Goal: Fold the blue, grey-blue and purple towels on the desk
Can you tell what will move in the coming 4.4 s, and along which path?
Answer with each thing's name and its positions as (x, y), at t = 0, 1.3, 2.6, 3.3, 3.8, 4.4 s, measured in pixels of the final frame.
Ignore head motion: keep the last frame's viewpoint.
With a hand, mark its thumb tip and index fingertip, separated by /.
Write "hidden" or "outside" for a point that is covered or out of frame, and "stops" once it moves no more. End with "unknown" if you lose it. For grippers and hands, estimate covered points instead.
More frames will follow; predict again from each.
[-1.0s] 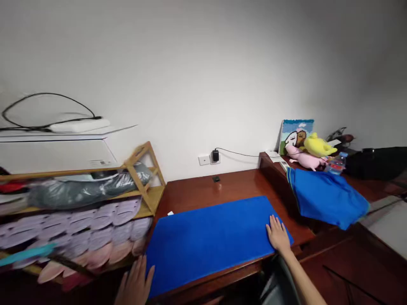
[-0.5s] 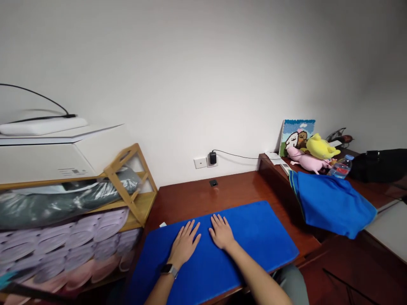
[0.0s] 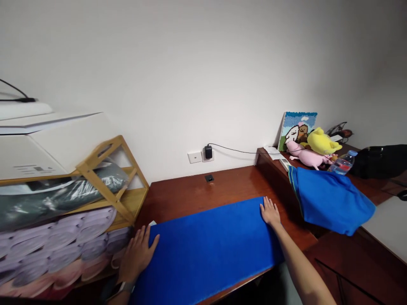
left hand: (156, 238)/(151, 226) (152, 243)/(145, 232) unknown
right hand: (261, 204)/(265, 197) (260, 204)/(261, 197) (260, 203)/(263, 196) (244, 208)/(246, 200) (251, 212)/(253, 203) (258, 229)/(259, 218)

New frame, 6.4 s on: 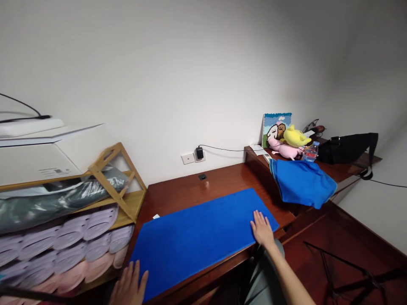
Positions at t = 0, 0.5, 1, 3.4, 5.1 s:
blue towel: (203, 234) (203, 234) (203, 234) (210, 229) (136, 260)
left hand: (147, 280)/(148, 267) (201, 239)/(202, 227) (147, 260)/(146, 246) (268, 227)/(270, 226) (64, 301)/(69, 301)
right hand: (251, 222)/(252, 212) (210, 230)/(209, 219) (258, 214)/(260, 207) (247, 185)/(246, 184) (162, 196)/(167, 193)

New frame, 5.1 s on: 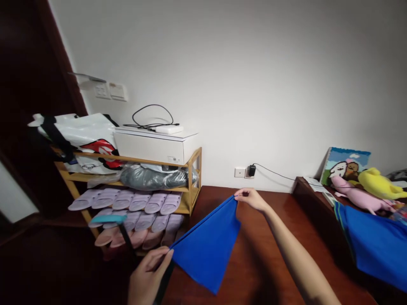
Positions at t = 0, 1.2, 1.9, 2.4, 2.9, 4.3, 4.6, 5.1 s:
blue towel: (209, 246) (271, 245) (252, 245) (256, 247) stops
left hand: (171, 250)/(167, 252) (233, 206)/(226, 205) (231, 208)/(232, 210) (242, 218)/(244, 212) (239, 216)/(237, 208) (247, 249)/(245, 235) (253, 259)/(255, 244) (243, 266)/(243, 249)
right hand: (234, 198)/(234, 196) (327, 231)/(323, 232) (271, 213)/(267, 213) (247, 216)/(245, 209) (266, 215)/(268, 209) (275, 243)/(276, 234) (264, 248)/(263, 236) (285, 261)/(285, 248)

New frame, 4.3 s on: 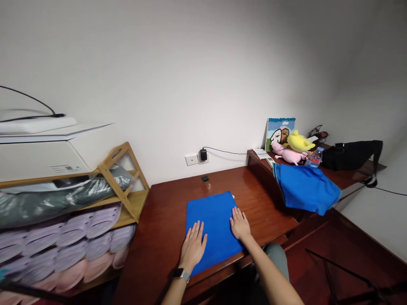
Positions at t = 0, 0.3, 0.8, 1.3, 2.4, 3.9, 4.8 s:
left hand: (205, 233)/(203, 221) (210, 240)/(212, 226) (201, 251)/(201, 235) (213, 250)/(211, 235) (198, 236)/(195, 223) (199, 206)/(195, 199) (184, 252)/(186, 241)
right hand: (230, 217)/(232, 208) (219, 226)/(219, 215) (238, 229)/(239, 218) (230, 235)/(231, 223) (229, 219)/(229, 209) (225, 196)/(228, 190) (251, 225)/(250, 218)

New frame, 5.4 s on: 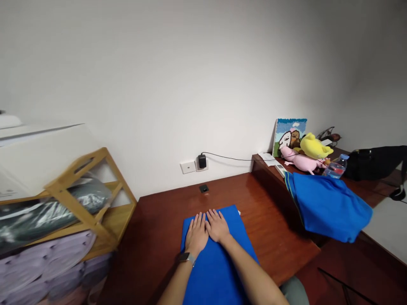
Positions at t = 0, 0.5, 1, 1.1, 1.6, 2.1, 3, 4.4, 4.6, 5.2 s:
left hand: (206, 225)/(205, 215) (202, 224)/(198, 213) (194, 239)/(191, 226) (193, 241)/(191, 227) (204, 268)/(199, 249) (218, 282)/(218, 260) (206, 290)/(205, 266) (210, 269)/(209, 250) (201, 275)/(198, 255) (201, 226)/(199, 216)
right hand: (207, 219)/(207, 210) (228, 211)/(230, 202) (234, 223)/(236, 213) (238, 224)/(239, 213) (239, 244)/(239, 230) (221, 271)/(219, 252) (233, 267)/(233, 247) (220, 264)/(219, 246) (239, 256)/(240, 239) (209, 222)/(208, 212)

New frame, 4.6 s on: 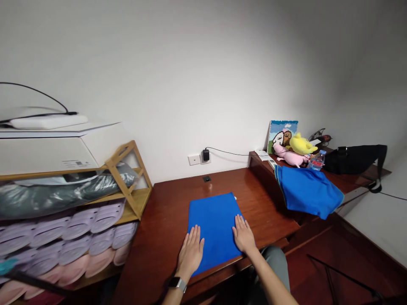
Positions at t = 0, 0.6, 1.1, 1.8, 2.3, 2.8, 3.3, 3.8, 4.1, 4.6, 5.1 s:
left hand: (202, 240)/(200, 227) (203, 207)/(202, 200) (202, 207)/(200, 200) (199, 214)/(197, 205) (206, 224)/(205, 214) (201, 238)/(202, 225) (203, 241)/(202, 227) (202, 254)/(200, 238) (203, 249)/(202, 234) (204, 246)/(201, 231) (205, 210)/(205, 202)
right hand: (233, 228)/(234, 218) (209, 204)/(209, 197) (224, 198)/(226, 191) (232, 201)/(234, 195) (220, 217)/(221, 208) (206, 233)/(206, 221) (235, 223)/(237, 213) (225, 235)/(226, 223) (237, 227)/(239, 216) (237, 230)/(239, 219) (207, 206)/(208, 199)

